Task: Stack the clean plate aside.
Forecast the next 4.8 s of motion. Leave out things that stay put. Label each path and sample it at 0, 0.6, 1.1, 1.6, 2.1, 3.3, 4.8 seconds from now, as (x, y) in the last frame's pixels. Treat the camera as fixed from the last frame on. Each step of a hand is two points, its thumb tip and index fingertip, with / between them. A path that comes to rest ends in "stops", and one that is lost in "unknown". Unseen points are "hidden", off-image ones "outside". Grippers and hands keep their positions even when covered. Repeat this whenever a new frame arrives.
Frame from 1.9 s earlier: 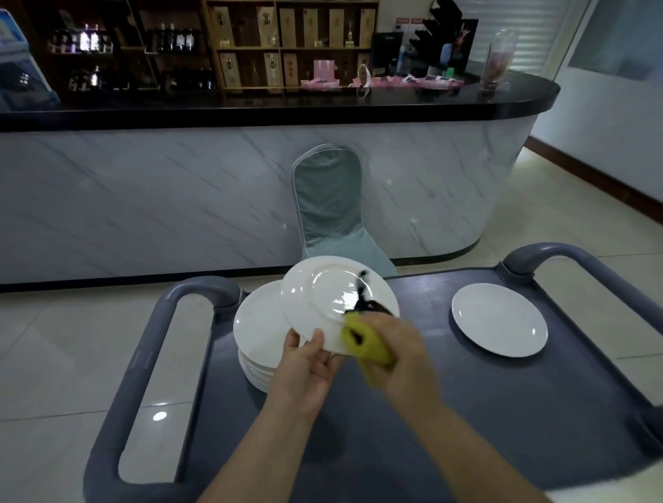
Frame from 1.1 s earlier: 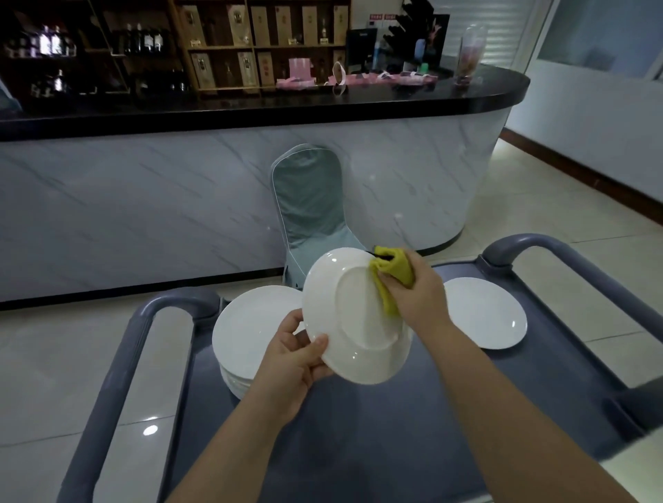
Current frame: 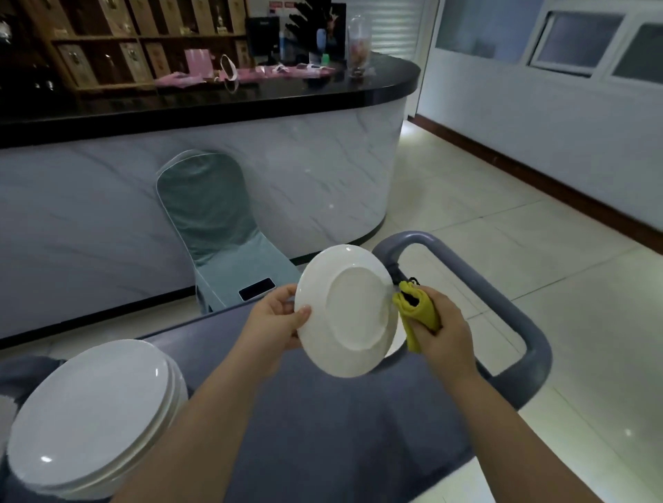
yellow cloth with black loop: (415, 310) (444, 299) (427, 308) (285, 315) (101, 421) (75, 399) (191, 358)
white round plate: (346, 310) (357, 297) (360, 314) (365, 317) stops
white round plate: (89, 410) (89, 410) (89, 410) (89, 410) (89, 410) (46, 417) (157, 380)
left hand: (310, 309)/(312, 290) (363, 329)/(376, 301) (374, 361)/(387, 336) (221, 329)/(219, 311) (11, 478)/(1, 490) outside (78, 473)/(84, 388)
right hand: (404, 314)/(410, 290) (432, 299)/(434, 281) (413, 306)/(414, 289) (274, 316)/(271, 298) (87, 432)/(78, 402) (69, 397)/(38, 384) (184, 369)/(185, 332)

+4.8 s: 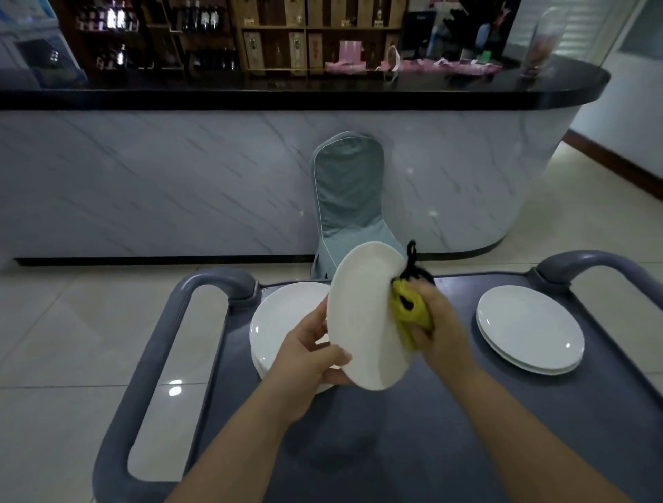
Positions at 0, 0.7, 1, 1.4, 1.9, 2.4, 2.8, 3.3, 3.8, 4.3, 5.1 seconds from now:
yellow cloth with black loop: (410, 306) (435, 288) (420, 312) (424, 303) (457, 299) (455, 278) (453, 310) (460, 307) (468, 305) (474, 302) (512, 281)
white round plate: (370, 315) (346, 346) (354, 330) (365, 322) (385, 304) (410, 312) (404, 319) (407, 317) (409, 324) (400, 296) (461, 308)
left hand: (347, 363)/(352, 300) (329, 286)/(330, 292) (341, 281)/(337, 286) (352, 277)/(347, 277) (338, 270)/(337, 276) (412, 243)/(404, 254) (399, 272)/(391, 269) (390, 269)/(386, 275) (370, 274)/(377, 276) (344, 248)/(352, 259) (476, 259)/(477, 259)
right hand: (404, 313)/(407, 282) (421, 297)/(418, 252) (399, 324)/(403, 283) (398, 305)/(412, 284) (434, 291)/(445, 264) (433, 279)/(442, 255) (434, 299)/(444, 289) (441, 294)/(451, 283) (446, 290)/(455, 276) (457, 283)/(469, 266) (490, 282)/(494, 265)

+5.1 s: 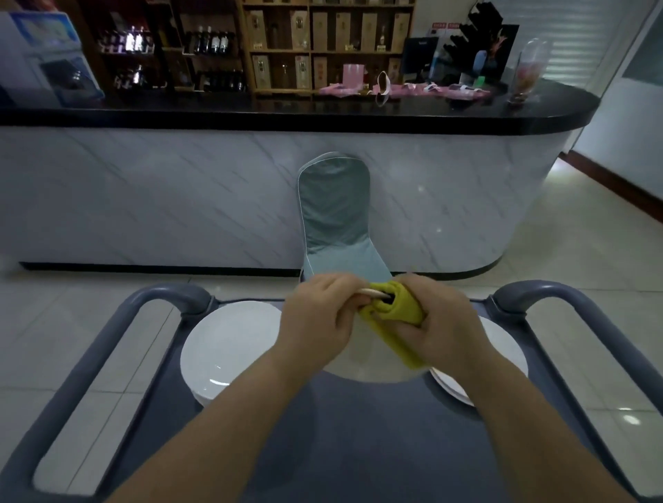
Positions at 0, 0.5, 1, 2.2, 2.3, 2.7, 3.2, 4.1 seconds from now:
yellow cloth with black loop: (395, 315) (446, 346) (448, 404) (436, 385) (407, 378) (437, 394) (411, 482) outside
white round plate: (374, 337) (402, 350) (388, 350) (405, 442) (404, 439) (400, 445) (366, 495) outside
left hand: (363, 291)/(368, 291) (331, 331)/(341, 340) (361, 373)/(365, 357) (386, 488)/(364, 445) (393, 487)/(369, 440) (379, 494)/(361, 443) outside/(326, 487) outside
right hand: (371, 315)/(383, 298) (432, 337)/(433, 327) (442, 399)/(429, 379) (428, 385)/(427, 356) (403, 385)/(397, 348) (427, 398)/(428, 364) (411, 498)/(396, 454) outside

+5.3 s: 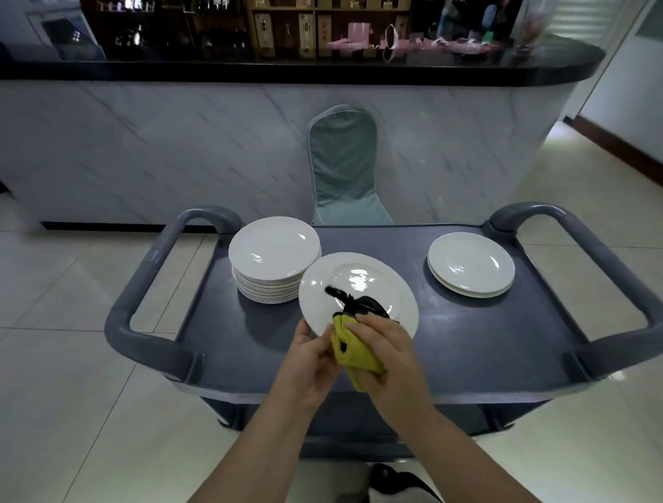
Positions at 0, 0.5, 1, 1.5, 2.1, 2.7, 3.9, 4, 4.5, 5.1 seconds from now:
yellow cloth with black loop: (354, 343) (392, 333) (365, 323) (479, 299) (589, 298) (582, 289) (313, 266) (311, 267) (316, 267) (310, 262)
white round plate: (358, 304) (344, 305) (355, 302) (434, 271) (468, 246) (468, 260) (475, 262) stops
left hand: (336, 325)/(332, 303) (319, 333)/(319, 308) (332, 325)/(330, 293) (411, 271)/(408, 258) (477, 265)/(489, 250) (475, 289)/(486, 283) (278, 288)/(280, 267) (269, 304)/(277, 280) (247, 273)/(236, 269) (235, 261)/(235, 261)
right hand: (347, 363)/(345, 326) (385, 342)/(387, 310) (365, 335)/(360, 300) (474, 309)/(475, 279) (577, 295)/(591, 274) (571, 286)/(585, 267) (305, 268)/(304, 249) (305, 267)/(305, 249) (307, 264)/(308, 250) (301, 261)/(302, 244)

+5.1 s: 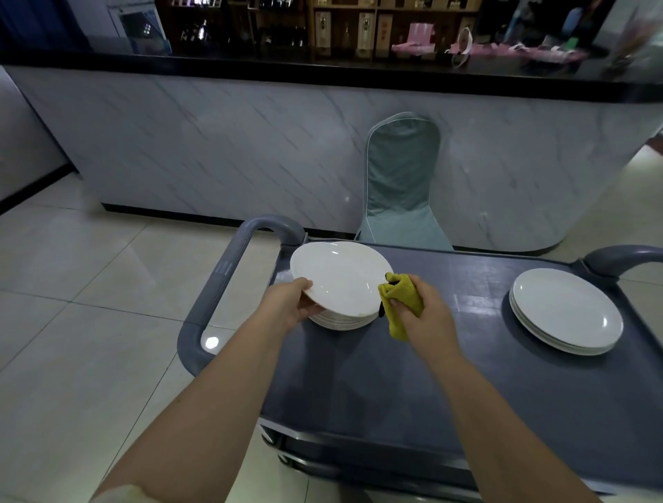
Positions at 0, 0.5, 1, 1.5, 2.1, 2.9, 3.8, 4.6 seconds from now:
yellow cloth with black loop: (400, 301) (399, 302) (363, 326) (407, 282) (501, 333) (564, 283) (573, 307) (606, 285)
white round plate: (342, 278) (325, 261) (362, 305) (432, 320) (483, 318) (536, 329) (492, 339) (513, 316)
left hand: (312, 286)/(310, 284) (309, 250)/(300, 229) (343, 343)/(330, 302) (407, 359)/(406, 309) (491, 357)/(484, 307) (564, 373)/(548, 323) (554, 291)/(528, 301) (556, 266)/(551, 275)
right hand: (390, 298)/(392, 278) (389, 299)/(390, 281) (353, 328)/(351, 294) (402, 293)/(406, 258) (501, 352)/(495, 311) (558, 296)/(562, 259) (566, 318)/(554, 270) (588, 289)/(593, 258)

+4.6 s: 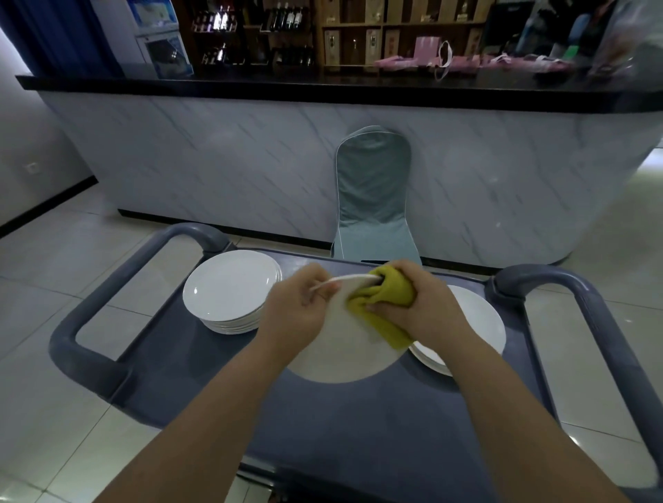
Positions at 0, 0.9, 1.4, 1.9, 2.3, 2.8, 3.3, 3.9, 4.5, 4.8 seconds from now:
yellow cloth with black loop: (383, 301) (398, 307) (405, 288) (395, 280) (391, 287) (400, 295) (404, 311) (379, 339) (391, 290) (337, 295)
white round plate: (345, 329) (348, 307) (350, 291) (339, 280) (358, 314) (363, 310) (356, 310) (339, 287) (357, 303) (354, 292)
left hand: (329, 279)/(324, 288) (298, 262)/(304, 274) (295, 241)/(306, 253) (317, 208)/(316, 222) (377, 257)/(370, 262) (370, 253)/(358, 250) (298, 277)/(307, 288) (311, 299)/(314, 285) (329, 324)/(326, 302) (319, 309)/(324, 288)
right hand: (364, 304)/(376, 274) (383, 290)/(397, 279) (388, 276)/(403, 262) (378, 264)/(390, 250) (374, 281)/(383, 267) (389, 286)/(398, 275) (394, 293)/(406, 289) (373, 335)/(373, 307) (384, 293)/(389, 263) (338, 309)/(335, 270)

